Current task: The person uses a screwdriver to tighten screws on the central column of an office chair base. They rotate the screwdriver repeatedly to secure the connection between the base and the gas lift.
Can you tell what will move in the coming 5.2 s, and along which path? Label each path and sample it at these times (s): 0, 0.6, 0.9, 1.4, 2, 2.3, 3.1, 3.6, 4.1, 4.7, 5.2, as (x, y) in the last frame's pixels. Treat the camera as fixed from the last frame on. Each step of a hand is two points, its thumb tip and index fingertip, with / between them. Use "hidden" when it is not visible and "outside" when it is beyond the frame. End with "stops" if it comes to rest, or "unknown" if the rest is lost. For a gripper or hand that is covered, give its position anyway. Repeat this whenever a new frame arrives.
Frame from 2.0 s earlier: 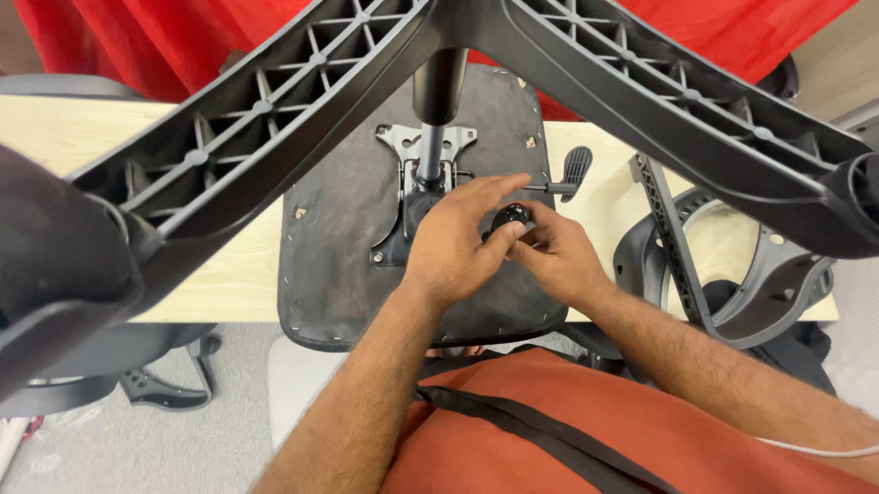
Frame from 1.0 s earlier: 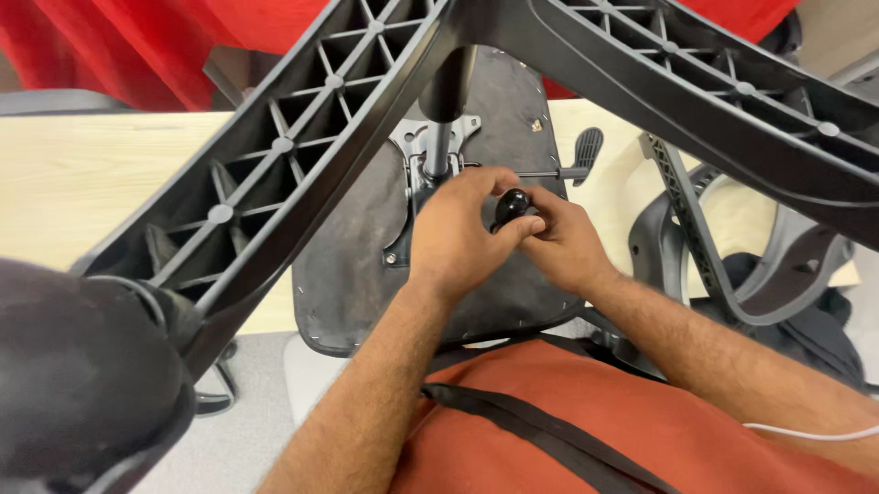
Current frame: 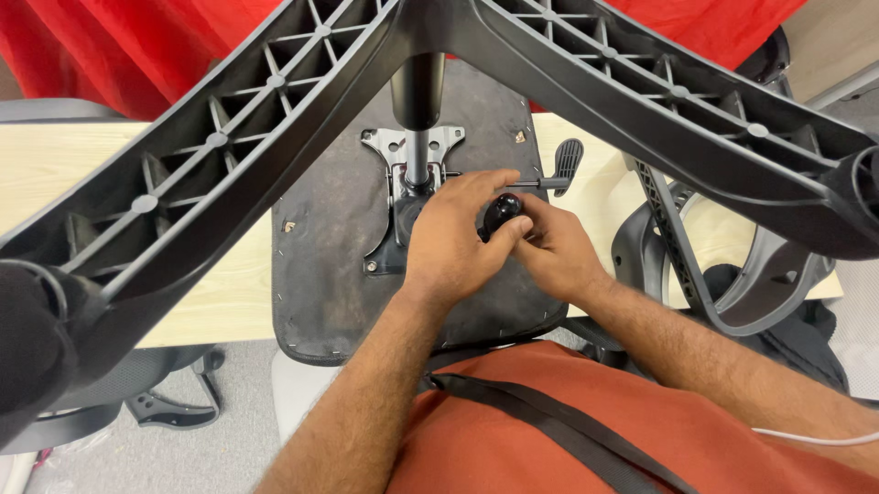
left hand: (522, 223)/(511, 179) (518, 222)/(505, 197) (519, 229)/(500, 198) (513, 226)/(513, 197) (530, 242)/(503, 212) (513, 231)/(523, 197) (536, 233)/(499, 212) (510, 219)/(525, 187) (511, 213)/(506, 188) (527, 213)/(525, 181) (515, 206)/(529, 173)
right hand: (504, 232)/(497, 207) (504, 233)/(501, 196) (505, 232)/(501, 205) (500, 242)/(502, 205) (509, 243)/(501, 209) (504, 241)/(502, 205) (502, 241)/(505, 202) (507, 230)/(505, 195) (503, 222)/(505, 193) (510, 224)/(514, 192) (504, 224)/(499, 204)

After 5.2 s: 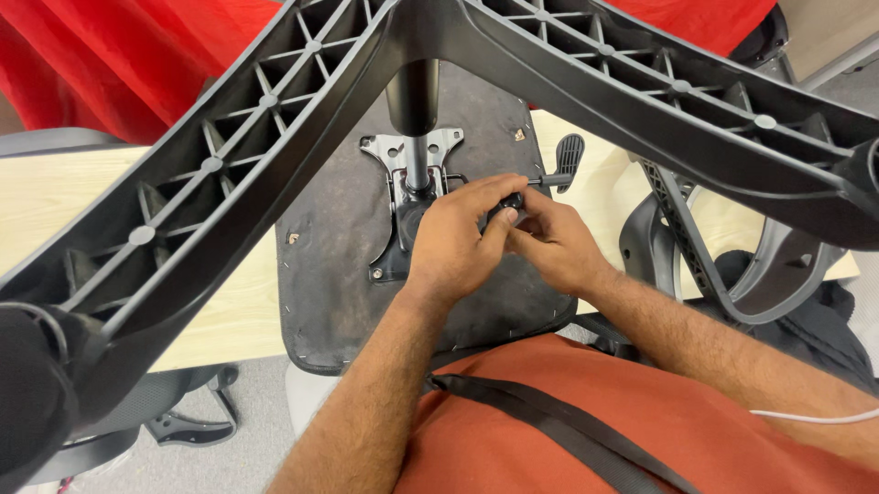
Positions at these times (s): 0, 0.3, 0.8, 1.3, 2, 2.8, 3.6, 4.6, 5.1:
black-handled screwdriver: (508, 204) (496, 205) (509, 202) (498, 205) (497, 214) (497, 220) (495, 219) (499, 215) (502, 215)
left hand: (511, 212)/(523, 177) (508, 218)/(501, 190) (501, 215)/(513, 174) (504, 219)/(502, 189) (497, 219)/(514, 192) (492, 221)/(515, 197) (501, 223)/(517, 196) (500, 222)/(514, 192) (518, 232)/(502, 198)
right hand: (502, 229)/(496, 208) (499, 234)/(501, 189) (505, 226)/(501, 193) (495, 236)/(505, 195) (496, 241)/(494, 201) (499, 233)/(492, 202) (501, 237)/(492, 199) (500, 236)/(493, 206) (505, 236)/(501, 199)

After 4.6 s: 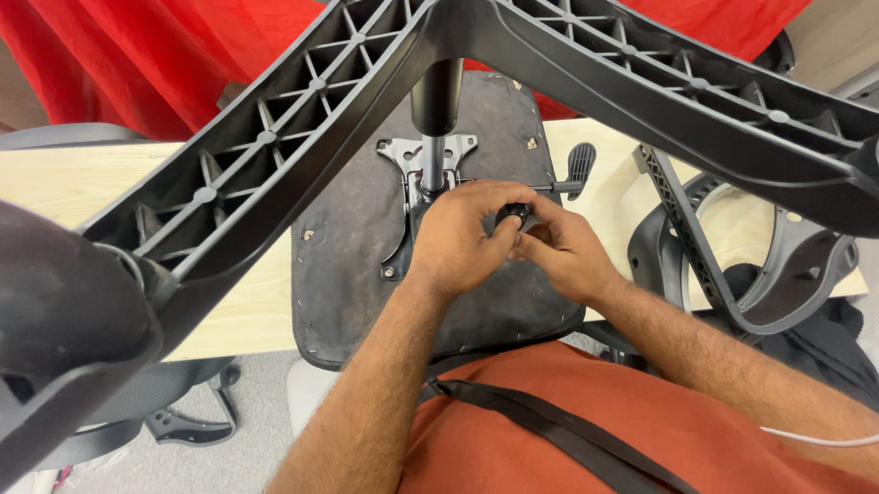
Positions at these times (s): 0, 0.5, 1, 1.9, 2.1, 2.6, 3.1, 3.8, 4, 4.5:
black-handled screwdriver: (512, 215) (516, 216) (514, 211) (510, 199) (511, 198) (517, 200) (515, 204) (507, 205) (515, 214) (530, 217)
left hand: (514, 221)/(529, 192) (532, 232)/(517, 197) (523, 224)/(519, 199) (517, 209)/(511, 178) (524, 210)/(510, 187) (518, 204)/(528, 175) (532, 219)/(513, 192) (522, 216)/(513, 189) (536, 228)/(519, 197) (526, 225)/(537, 195)
right hand: (512, 236)/(505, 208) (517, 237)/(514, 201) (510, 239)/(518, 199) (524, 240)/(520, 196) (516, 236)/(521, 192) (517, 223)/(512, 189) (512, 224)/(517, 195) (531, 226)/(516, 187) (515, 237)/(511, 199) (520, 236)/(508, 212)

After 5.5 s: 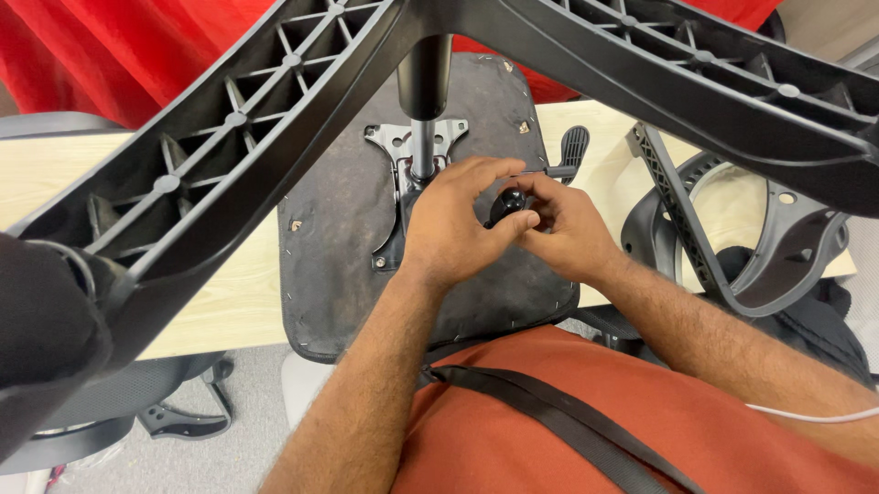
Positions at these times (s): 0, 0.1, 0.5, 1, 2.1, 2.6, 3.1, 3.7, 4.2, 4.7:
left hand: (527, 219)/(517, 171) (518, 223)/(526, 172) (521, 219)/(510, 185) (523, 215)/(522, 167) (518, 213)/(521, 182) (525, 219)/(518, 161) (520, 219)/(506, 191) (510, 214)/(515, 170) (526, 225)/(509, 190) (512, 219)/(516, 189)

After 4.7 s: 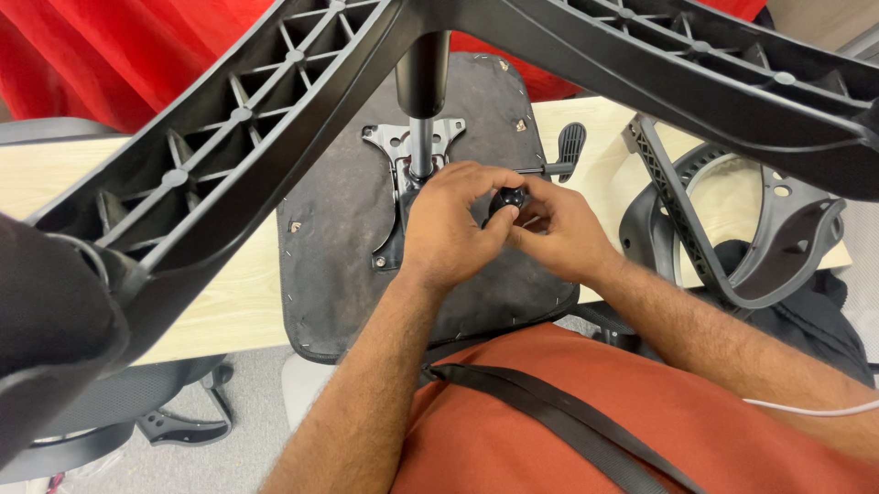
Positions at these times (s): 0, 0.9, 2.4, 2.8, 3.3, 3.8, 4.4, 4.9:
left hand: (511, 214)/(516, 185) (502, 210)/(511, 178) (519, 208)/(510, 161) (509, 211)/(506, 179) (518, 211)/(504, 158) (517, 206)/(510, 175) (507, 214)/(518, 171) (524, 223)/(506, 192)

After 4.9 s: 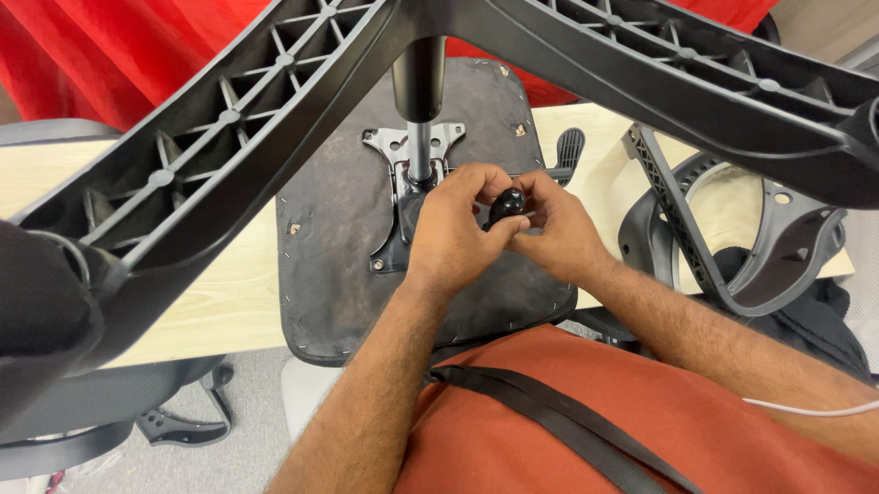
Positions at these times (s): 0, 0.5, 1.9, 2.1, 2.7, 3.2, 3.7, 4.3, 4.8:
black-handled screwdriver: (507, 207) (511, 203) (506, 204) (510, 206) (502, 208) (504, 200) (498, 202) (499, 201) (489, 196)
left hand: (523, 226)/(506, 195) (489, 246)/(486, 168) (497, 231)/(497, 208) (509, 237)/(498, 208) (495, 234)/(496, 207) (506, 229)/(497, 183) (506, 226)/(495, 201) (487, 205)/(499, 152) (498, 204)/(499, 168)
right hand: (502, 234)/(508, 197) (511, 227)/(501, 185) (495, 230)/(501, 175) (501, 216)/(497, 179) (491, 232)/(497, 166) (506, 212)/(499, 168) (494, 223)/(499, 175) (509, 215)/(495, 174) (485, 237)/(490, 181)

